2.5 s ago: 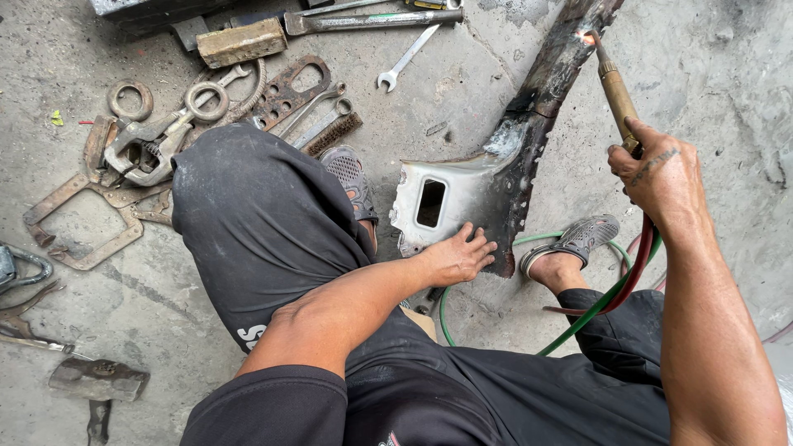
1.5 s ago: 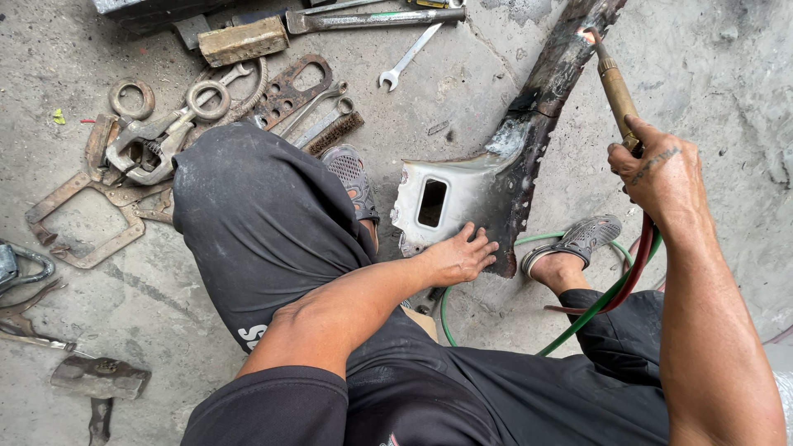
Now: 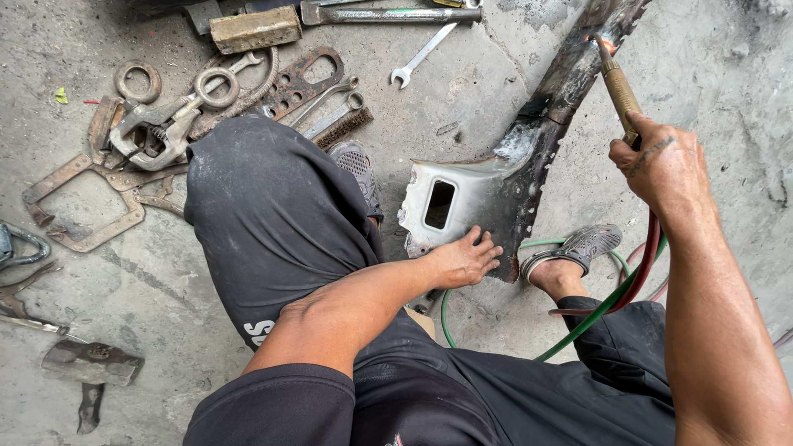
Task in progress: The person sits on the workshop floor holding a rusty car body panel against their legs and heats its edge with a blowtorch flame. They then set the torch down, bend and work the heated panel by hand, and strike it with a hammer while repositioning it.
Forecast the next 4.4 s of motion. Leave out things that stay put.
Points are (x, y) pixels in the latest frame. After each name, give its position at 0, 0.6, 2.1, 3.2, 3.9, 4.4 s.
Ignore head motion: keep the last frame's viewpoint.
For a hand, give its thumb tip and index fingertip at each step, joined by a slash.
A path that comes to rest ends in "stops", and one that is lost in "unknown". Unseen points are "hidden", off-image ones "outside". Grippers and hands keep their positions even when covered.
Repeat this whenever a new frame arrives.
brass gas torch with red and green hoses: (622, 95) (618, 90) (612, 86) (606, 86) (621, 87) (620, 89)
right hand: (621, 148)/(631, 115) (621, 145)/(627, 111) (617, 136)/(622, 104) (608, 132)/(614, 100) (625, 138)/(631, 107) (622, 141)/(630, 108)

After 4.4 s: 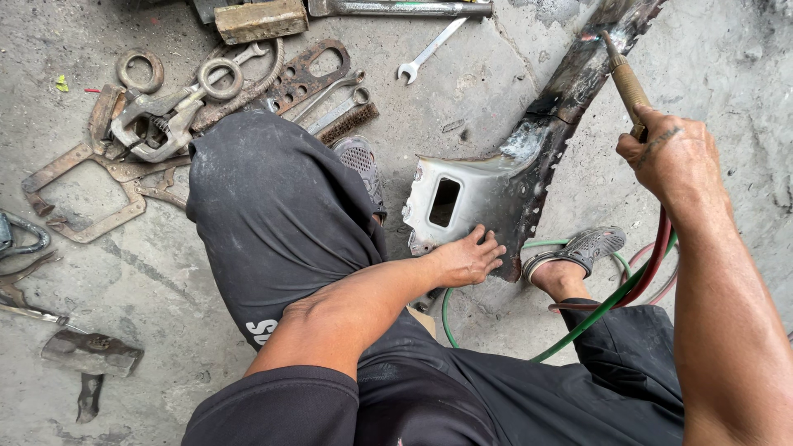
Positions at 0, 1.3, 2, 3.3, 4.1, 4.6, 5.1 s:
brass gas torch with red and green hoses: (629, 89) (636, 95) (643, 105) (654, 111) (654, 112) (644, 107) (638, 107)
right hand: (630, 142)/(639, 109) (637, 152)/(649, 119) (643, 164)/(653, 131) (650, 172)/(664, 141) (649, 173)/(663, 142) (639, 171)/(654, 138) (633, 168)/(650, 135)

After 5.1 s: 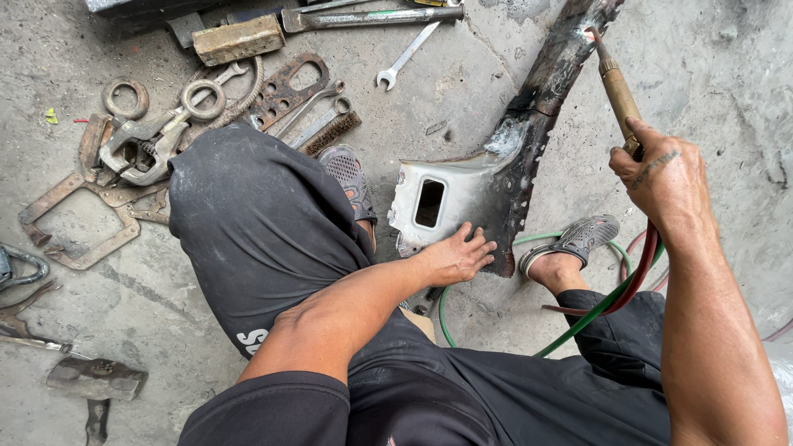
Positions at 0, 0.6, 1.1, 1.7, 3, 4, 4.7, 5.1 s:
brass gas torch with red and green hoses: (618, 95) (621, 97) (618, 90) (627, 99) (626, 101) (603, 88) (596, 82) (594, 80)
right hand: (619, 155)/(632, 122) (618, 156)/(634, 124) (617, 152)/(632, 118) (623, 162)/(640, 128) (620, 162)/(637, 130) (604, 145)/(616, 113) (605, 133)/(606, 104) (598, 131)/(604, 101)

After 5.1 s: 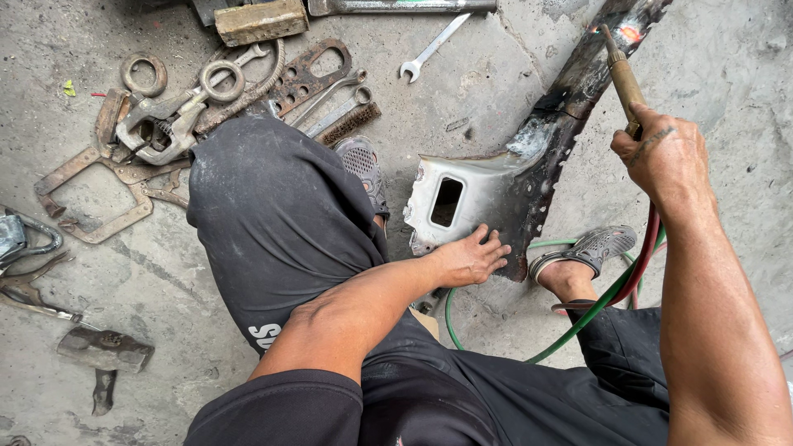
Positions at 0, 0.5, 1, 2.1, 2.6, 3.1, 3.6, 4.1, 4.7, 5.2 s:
brass gas torch with red and green hoses: (626, 84) (636, 86) (644, 87) (645, 86) (641, 84) (633, 84) (628, 85) (623, 85) (643, 95) (652, 109)
right hand: (625, 139)/(634, 107) (640, 145)/(646, 113) (650, 148)/(658, 115) (652, 150)/(658, 116) (643, 143)/(651, 110) (638, 143)/(642, 110) (627, 138)/(633, 105) (624, 141)/(630, 108) (639, 161)/(654, 125) (637, 173)/(658, 140)

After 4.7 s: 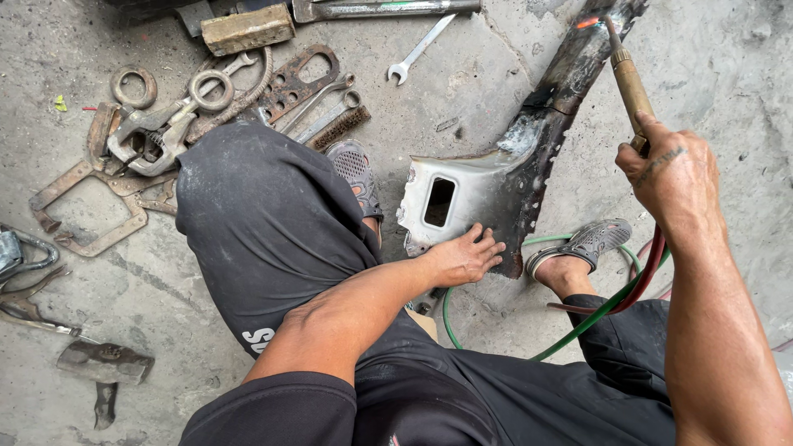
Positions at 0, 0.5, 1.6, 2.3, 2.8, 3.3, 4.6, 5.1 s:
brass gas torch with red and green hoses: (631, 88) (641, 101) (647, 103) (652, 103) (645, 99) (638, 97) (625, 94) (620, 88)
right hand: (631, 153)/(643, 117) (629, 166)/(649, 132) (638, 171)/(657, 138) (642, 170)/(661, 142) (634, 166)/(654, 133) (629, 164)/(648, 129) (616, 158)/(634, 125) (615, 151)/(630, 116)

